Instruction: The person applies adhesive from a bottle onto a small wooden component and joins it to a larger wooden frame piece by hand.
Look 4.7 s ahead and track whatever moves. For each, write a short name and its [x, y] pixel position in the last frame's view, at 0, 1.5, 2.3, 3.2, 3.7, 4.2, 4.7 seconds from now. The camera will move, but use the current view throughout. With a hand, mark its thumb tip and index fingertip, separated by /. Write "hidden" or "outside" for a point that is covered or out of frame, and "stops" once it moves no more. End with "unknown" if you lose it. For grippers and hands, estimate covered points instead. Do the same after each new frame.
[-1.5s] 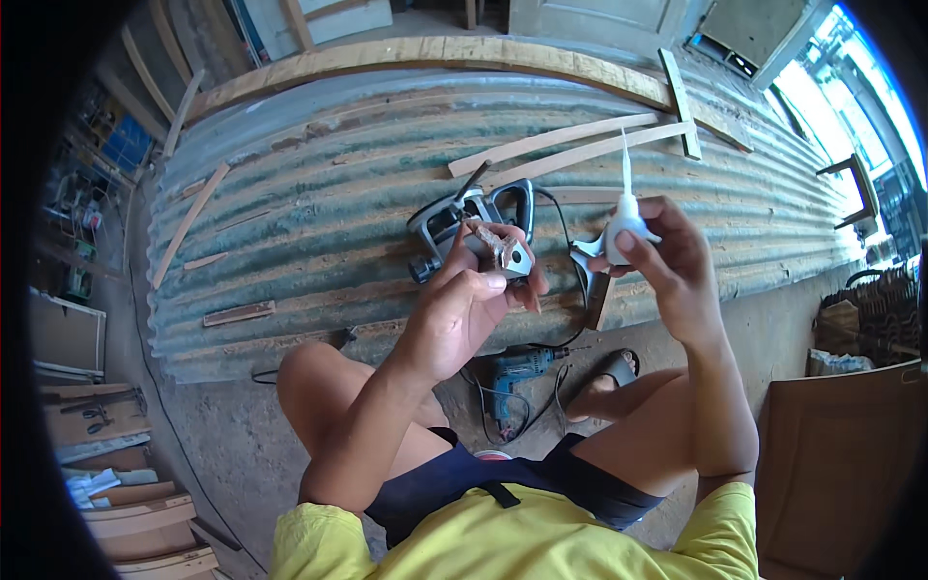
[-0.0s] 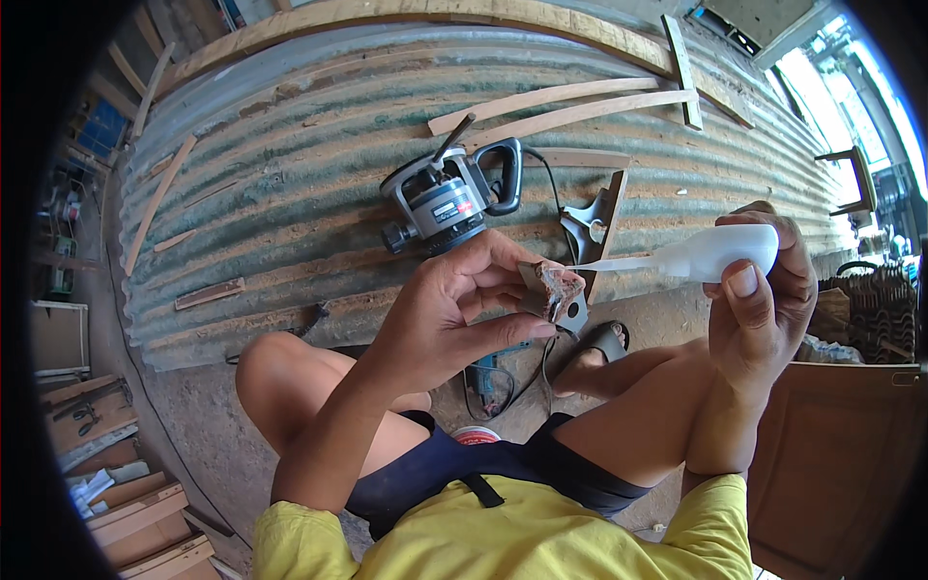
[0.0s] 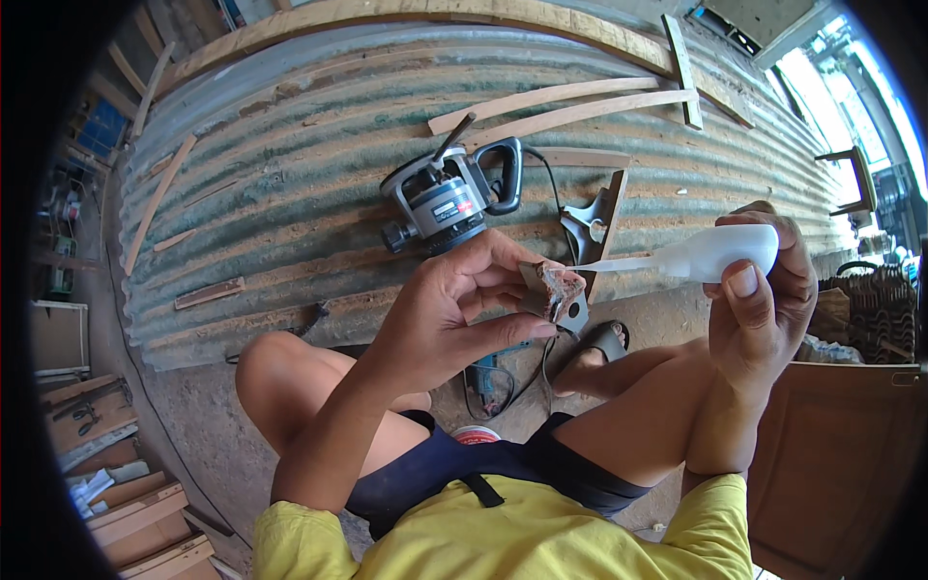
white glue bottle with long nozzle: [718, 254] [719, 260] [715, 264] [720, 256] [724, 252] [717, 254] [654, 187]
small grey metal bracket piece with brown broken edge: [557, 293] [551, 283] [548, 284] [548, 288] [549, 282] [553, 284] [499, 240]
left hand: [537, 335]/[541, 272] [534, 312]/[540, 257] [529, 310]/[527, 275] [523, 309]/[542, 258] [522, 295]/[542, 252] [529, 302]/[545, 258] [490, 256]/[486, 225]
right hand: [734, 276]/[734, 228] [732, 278]/[731, 222] [729, 283]/[722, 232] [733, 267]/[731, 228] [742, 269]/[736, 222] [731, 267]/[729, 225] [664, 198]/[676, 199]

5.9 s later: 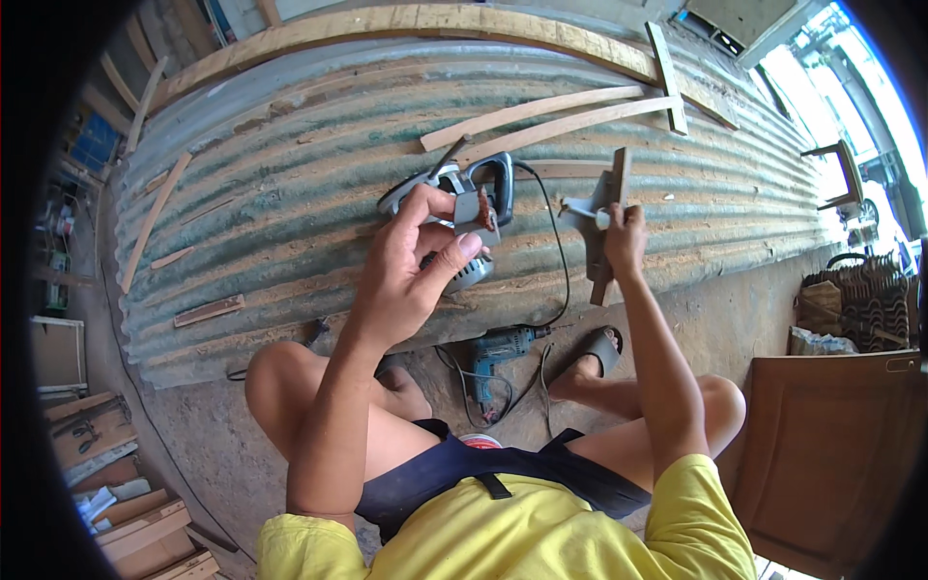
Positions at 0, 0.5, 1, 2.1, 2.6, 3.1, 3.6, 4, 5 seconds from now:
small grey metal bracket piece with brown broken edge: [476, 213] [484, 258] [501, 278] [502, 280] [503, 279] [503, 292] [508, 299] [505, 299] [487, 321]
grey metal router fence with wooden bar: [605, 222] [622, 270] [623, 289] [622, 291] [617, 294] [613, 296] [609, 299] [602, 304] [622, 291]
left hand: [475, 238]/[468, 222] [481, 285]/[472, 250] [496, 302]/[496, 260] [496, 303]/[499, 260] [498, 302]/[501, 259] [503, 305]/[506, 272] [503, 305]/[510, 283] [503, 310]/[505, 287] [500, 334]/[520, 335]
right hand: [613, 203]/[620, 214] [621, 220]/[612, 227] [610, 237]/[599, 233] [609, 246]/[599, 244] [606, 246]/[595, 245] [605, 250]/[591, 245] [580, 283]/[580, 241] [565, 298]/[578, 250] [572, 322]/[610, 227]

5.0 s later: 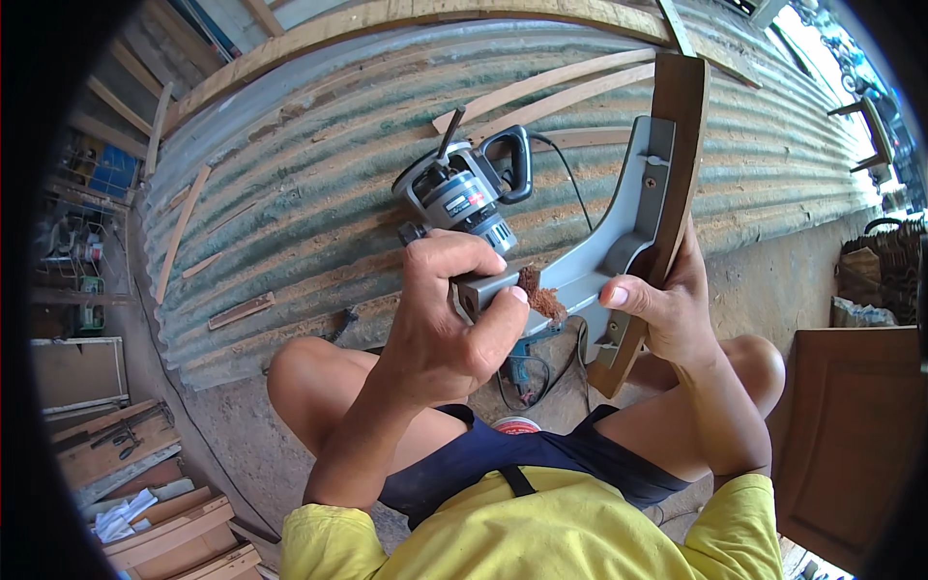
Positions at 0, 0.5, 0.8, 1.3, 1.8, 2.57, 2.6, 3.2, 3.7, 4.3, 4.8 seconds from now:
small grey metal bracket piece with brown broken edge: [496, 291] [513, 312] [507, 318] [489, 256] [488, 252] [529, 235] [547, 232] [744, 290] [668, 228] [559, 204] [392, 170]
grey metal router fence with wooden bar: [638, 246] [653, 256] [664, 264] [666, 267] [672, 273] [688, 276] [697, 276] [740, 330] [733, 347] [659, 335] [512, 248]
left hand: [514, 306]/[530, 305] [551, 381]/[528, 325] [543, 376]/[521, 336] [497, 314]/[454, 226] [488, 292]/[481, 218] [535, 285]/[471, 222] [550, 287]/[486, 224] [690, 397]/[777, 316] [644, 364]/[749, 385] [597, 358]/[646, 322] [493, 369]/[361, 245]
right hand: [594, 290]/[634, 186] [604, 313]/[634, 230] [604, 338]/[635, 234] [600, 313]/[630, 245] [579, 305]/[614, 253] [627, 304]/[639, 251] [638, 297]/[649, 248] [705, 357]/[726, 280] [662, 340]/[696, 298] [571, 343]/[597, 304] [698, 195]/[712, 176]

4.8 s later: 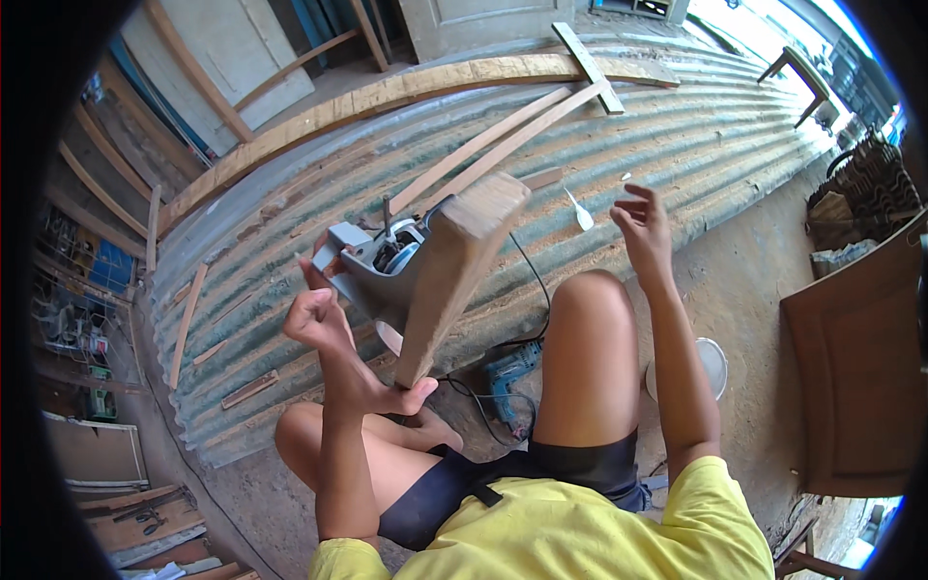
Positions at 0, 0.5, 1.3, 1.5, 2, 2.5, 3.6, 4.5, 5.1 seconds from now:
white glue bottle with long nozzle: [583, 216] [595, 219] [596, 140] [542, 155] [493, 214] [502, 214] [492, 223] [513, 210] [601, 121]
small grey metal bracket piece with brown broken edge: [341, 244] [365, 224] [401, 260] [421, 280] [431, 291] [438, 288] [432, 289] [435, 285] [409, 274]
grey metal router fence with wooden bar: [428, 283] [307, 272] [329, 302] [352, 315] [364, 327] [367, 325] [361, 328] [364, 327] [516, 336]
left hand: [434, 375]/[328, 293] [285, 359]/[329, 242] [287, 374]/[373, 280] [301, 371]/[395, 290] [300, 379]/[400, 301] [295, 378]/[410, 296] [280, 382]/[408, 297] [287, 383]/[408, 297] [484, 412]/[413, 330]
right hand: [616, 209]/[628, 188] [589, 228]/[600, 213] [603, 146]/[602, 136] [577, 148]/[564, 130] [507, 215]/[511, 190] [511, 217]/[516, 187] [503, 222]/[505, 194] [533, 202]/[524, 184] [639, 120]/[613, 110]

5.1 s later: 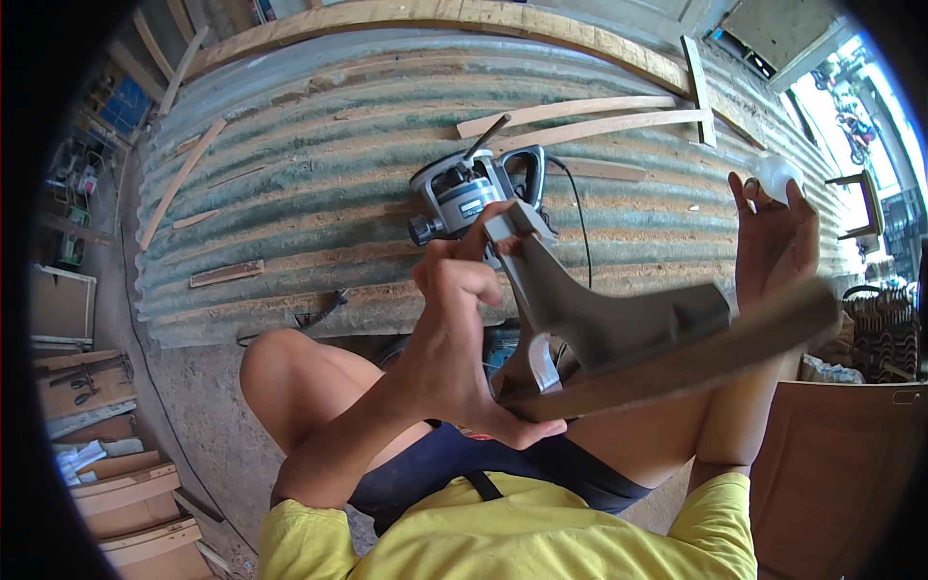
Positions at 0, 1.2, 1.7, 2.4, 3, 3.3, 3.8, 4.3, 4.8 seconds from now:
white glue bottle with long nozzle: [776, 178] [719, 280] [721, 275] [728, 272] [744, 268] [743, 270] [742, 269] [713, 204] hidden
small grey metal bracket piece with brown broken edge: [516, 225] [578, 288] [575, 287] [576, 285] [581, 289] [581, 289] [580, 288] [568, 265] [451, 161]
grey metal router fence with wooden bar: [624, 348] [633, 429] [630, 430] [632, 424] [633, 414] [634, 411] [634, 411] [631, 399] [578, 267]
left hand: [548, 415]/[499, 295] [550, 449]/[540, 372] [550, 450]/[539, 373] [550, 442]/[534, 373] [579, 423]/[525, 379] [588, 417]/[523, 379] [582, 424]/[531, 376] [553, 430]/[543, 344] [516, 324]/[457, 237]
right hand: [799, 197]/[779, 172] [737, 300]/[721, 252] [732, 298]/[720, 248] [738, 294]/[730, 242] [760, 284]/[745, 240] [758, 287]/[743, 243] [758, 287]/[743, 241] [729, 213]/[725, 195] [575, 243]/[581, 234]

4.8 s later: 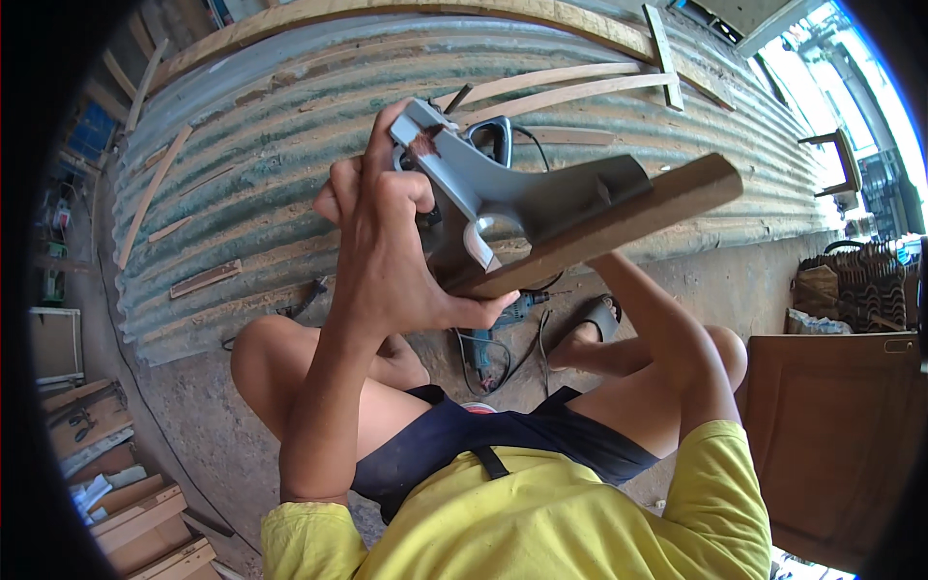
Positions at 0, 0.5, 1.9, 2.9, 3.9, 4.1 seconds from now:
small grey metal bracket piece with brown broken edge: [416, 126] [429, 121] [466, 148] [458, 144] [381, 129] [356, 141]
grey metal router fence with wooden bar: [551, 217] [557, 209] [571, 238] [566, 256] [424, 290] [391, 288]
left hand: [495, 283]/[427, 196] [500, 277]/[430, 187] [419, 202]/[423, 169] [442, 195]/[426, 136] [408, 195]/[365, 142] [337, 169]/[333, 158]
right hand: [548, 208]/[554, 200] [541, 245]/[544, 229] [602, 186]/[549, 184] [576, 194]/[521, 214] [499, 229]/[442, 262] [525, 233]/[465, 269]

